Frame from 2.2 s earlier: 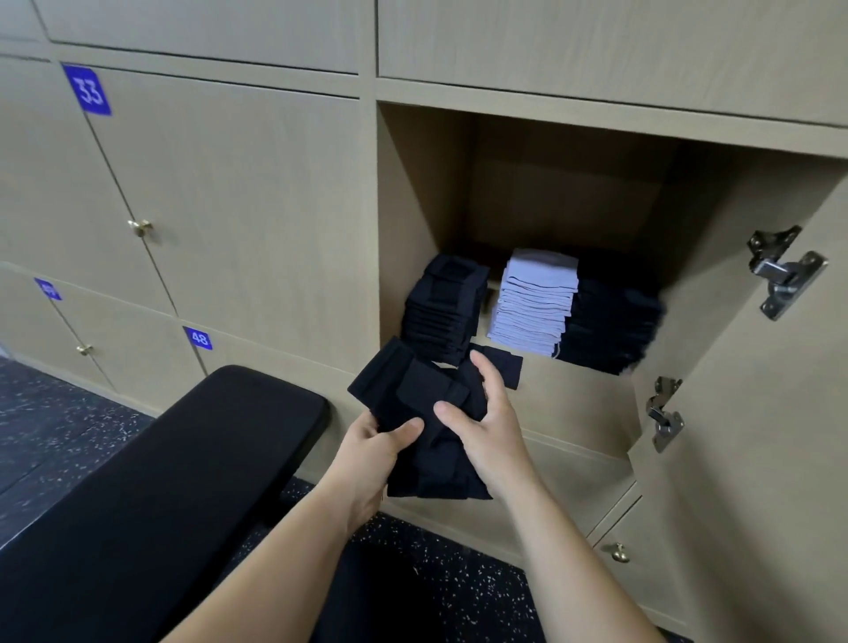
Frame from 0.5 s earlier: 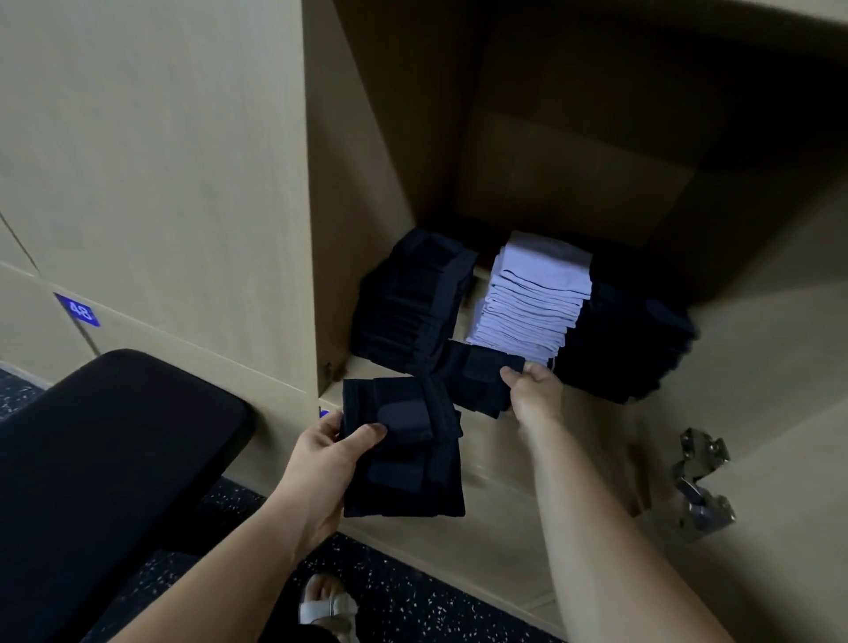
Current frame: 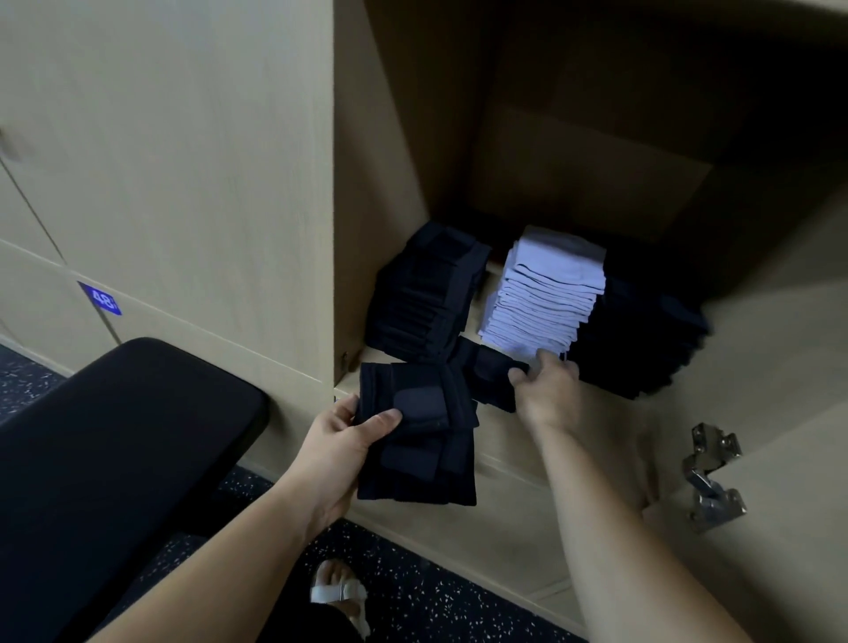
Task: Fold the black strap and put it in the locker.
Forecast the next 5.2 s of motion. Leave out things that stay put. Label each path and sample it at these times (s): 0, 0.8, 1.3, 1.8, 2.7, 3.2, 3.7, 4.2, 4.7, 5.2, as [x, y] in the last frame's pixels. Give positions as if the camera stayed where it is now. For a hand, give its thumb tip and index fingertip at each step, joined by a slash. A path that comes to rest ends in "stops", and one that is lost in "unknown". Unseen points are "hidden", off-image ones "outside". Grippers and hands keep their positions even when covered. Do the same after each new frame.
folded black strap: [416, 399] [519, 401] [537, 391] [503, 362] [491, 366] [503, 379] [503, 379] hidden hidden hidden
folded black strap: hidden [421, 479] [416, 435] [425, 409] [420, 411] [418, 427] [442, 456] [533, 369] [501, 361] [496, 362]
folded black strap: [417, 473] hidden hidden hidden hidden hidden hidden [427, 428] [431, 407] [433, 407]
left hand: [398, 415]/[401, 389] [418, 494]/[410, 434] [415, 446]/[402, 396] [423, 425]/[414, 381] [419, 423]/[411, 377] [417, 440]/[401, 391] [422, 516]/[424, 439] [413, 445]/[391, 370] [416, 426]/[394, 360] [417, 425]/[392, 359]
right hand: [515, 366]/[530, 361] [549, 402]/[547, 415] [557, 395]/[566, 394] [516, 364]/[521, 356] [460, 388]/[510, 366] [440, 416]/[437, 423] [481, 431]/[487, 448] [559, 371]/[567, 387] [520, 358]/[521, 369] [511, 354]/[541, 359]

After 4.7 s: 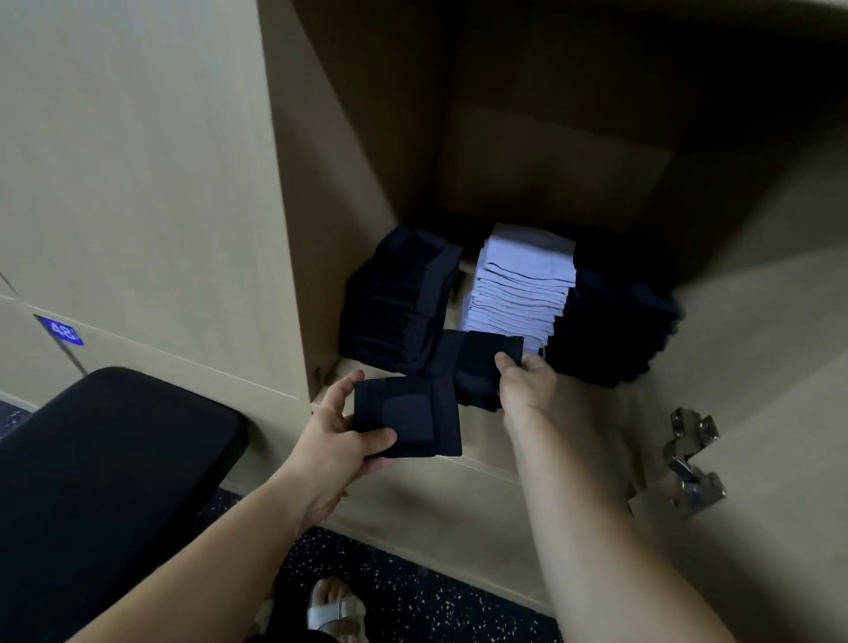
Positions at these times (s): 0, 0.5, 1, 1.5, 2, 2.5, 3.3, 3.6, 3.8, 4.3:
folded black strap: [407, 416] [409, 415] [417, 435] [461, 497] [512, 388] [481, 354] [470, 355] [468, 357] [468, 360] [474, 384]
left hand: [395, 436]/[369, 370] [396, 435]/[367, 370] [402, 450]/[363, 373] [405, 496]/[419, 468] [425, 434]/[419, 418] [442, 405]/[416, 379] [455, 415]/[441, 371] [451, 416]/[440, 372] [431, 411]/[427, 369] [278, 480]/[269, 412]
right hand: [498, 357]/[500, 368] [489, 354]/[519, 357] [457, 409]/[453, 422] [483, 482]/[486, 488] [537, 392]/[544, 400] [508, 355]/[509, 358] [489, 363]/[512, 350] [474, 379]/[511, 354] [476, 381]/[506, 356] [388, 452]/[412, 408]

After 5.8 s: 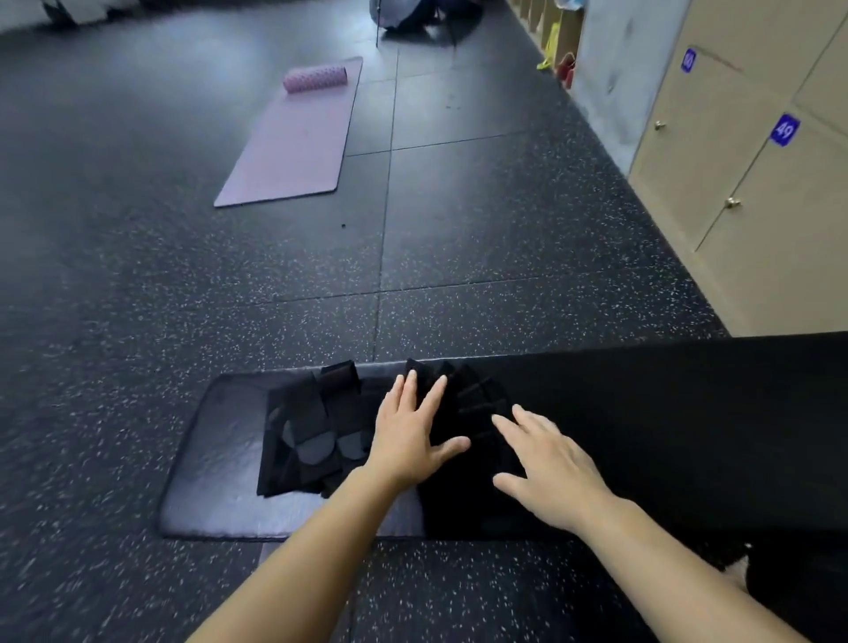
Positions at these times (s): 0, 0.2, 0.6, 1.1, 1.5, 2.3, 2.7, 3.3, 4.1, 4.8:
folded black strap: hidden hidden hidden hidden hidden hidden [763, 390] outside hidden hidden
folded black strap: [466, 395] [466, 395] [514, 405] [553, 400] [568, 400] [609, 388] [649, 363] outside outside outside
left hand: [466, 436]/[441, 372] [473, 446]/[447, 382] [541, 446]/[489, 387] [558, 435]/[512, 387] [564, 433]/[537, 387] [633, 417]/[598, 400] [687, 394]/[650, 374] outside outside outside
right hand: [492, 467]/[494, 403] [479, 481]/[478, 416] [542, 468]/[536, 404] [596, 453]/[588, 390] [590, 464]/[602, 407] [651, 442]/[637, 394] [740, 406]/[748, 384] outside unknown

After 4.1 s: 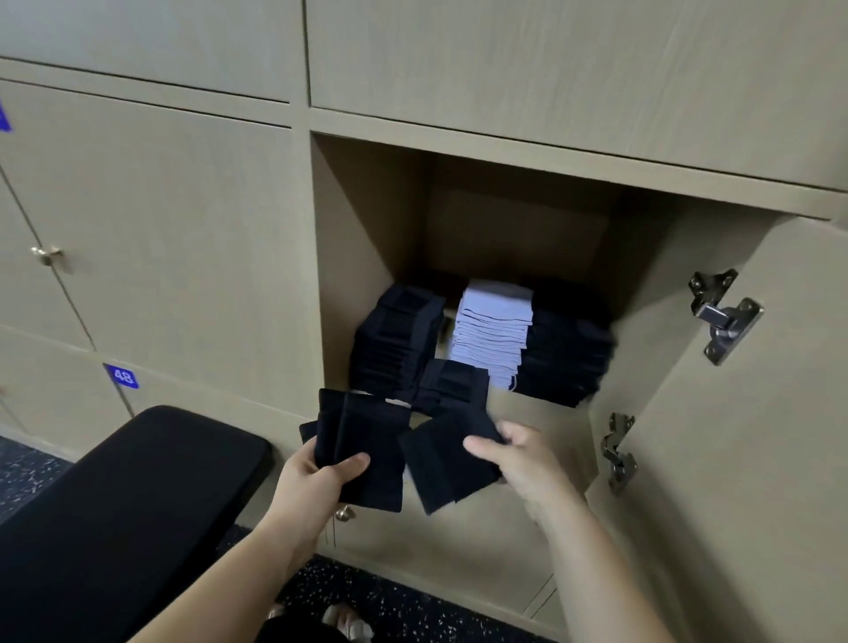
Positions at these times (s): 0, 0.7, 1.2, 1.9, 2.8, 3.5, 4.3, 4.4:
folded black strap: [450, 457] [457, 370] [453, 377] [447, 381] hidden hidden hidden hidden
folded black strap: [371, 451] [395, 435] [392, 441] [386, 468] [479, 379] [453, 373] [446, 380] [446, 380]
folded black strap: hidden hidden hidden hidden [378, 448] [389, 433] [378, 482] [373, 486]
folded black strap: [326, 431] [356, 422] [352, 430] [335, 438] [337, 434] [354, 426] [324, 443] [310, 446]
left hand: [366, 458]/[362, 437] [391, 448]/[389, 429] [390, 453]/[387, 436] [352, 435]/[374, 443] [377, 449]/[382, 440] [389, 441]/[392, 435] [369, 471]/[362, 474] [345, 472]/[342, 473]
right hand: [464, 447]/[467, 443] [469, 372]/[473, 371] [463, 371]/[481, 381] [395, 462]/[410, 420] [498, 385]/[509, 387] [468, 370]/[478, 373] [394, 443]/[397, 446] [395, 452]/[410, 457]

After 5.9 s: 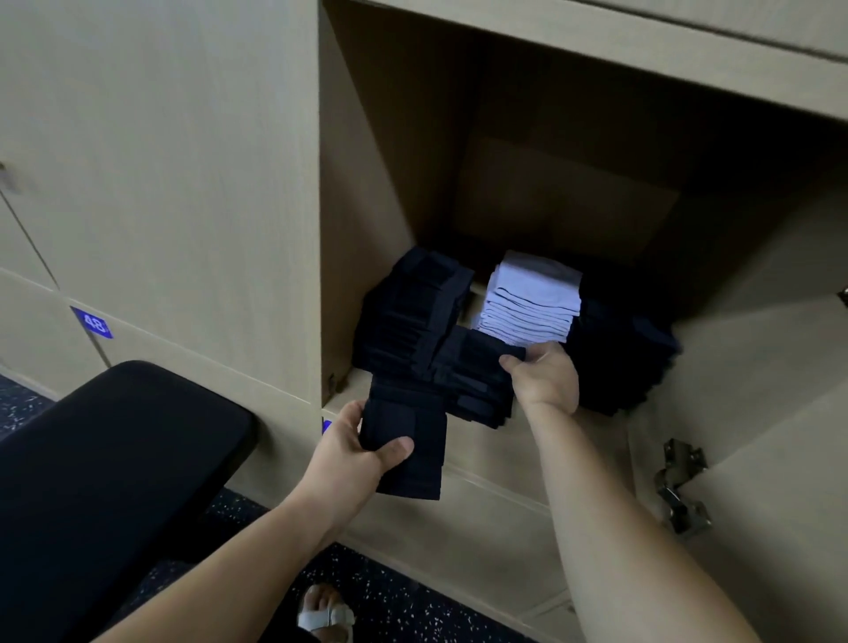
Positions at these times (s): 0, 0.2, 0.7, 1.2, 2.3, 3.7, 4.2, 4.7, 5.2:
folded black strap: [478, 363] [476, 362] [484, 381] [484, 381] hidden hidden hidden hidden hidden
folded black strap: [404, 437] [398, 445] [362, 569] [412, 568] [492, 343] [416, 444] stops
left hand: [408, 446]/[397, 409] [413, 449]/[396, 408] [403, 507]/[405, 461] [375, 458]/[374, 443] [442, 389]/[443, 338] outside unknown
right hand: [505, 351]/[524, 352] [521, 353]/[530, 346] [408, 454]/[416, 422] [465, 481]/[477, 486] [508, 355]/[508, 356] [72, 554]/[117, 463] unknown

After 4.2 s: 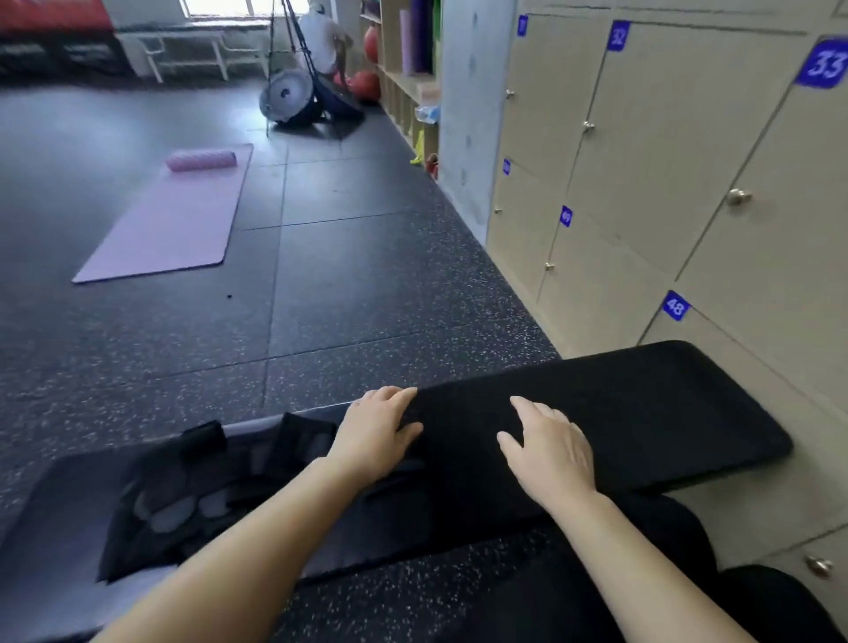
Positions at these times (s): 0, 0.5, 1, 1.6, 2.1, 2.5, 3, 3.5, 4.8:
folded black strap: hidden [385, 432] [385, 432] [442, 433] [448, 439] [461, 428] [563, 380] outside outside
bunch of folded black straps: [299, 445] [299, 445] [305, 455] [367, 448] [382, 448] [396, 441] [504, 395] [774, 452] outside
left hand: [421, 420]/[417, 381] [337, 500]/[323, 462] [326, 475]/[305, 434] [354, 448]/[320, 430] [385, 449]/[346, 446] [393, 448]/[382, 438] [526, 396]/[529, 396] [844, 470]/[834, 468] outside
right hand: [501, 422]/[513, 385] [377, 478]/[380, 428] [360, 495]/[355, 447] [447, 438]/[447, 420] [441, 450]/[477, 435] [467, 433]/[466, 430] [570, 386]/[582, 371] outside outside

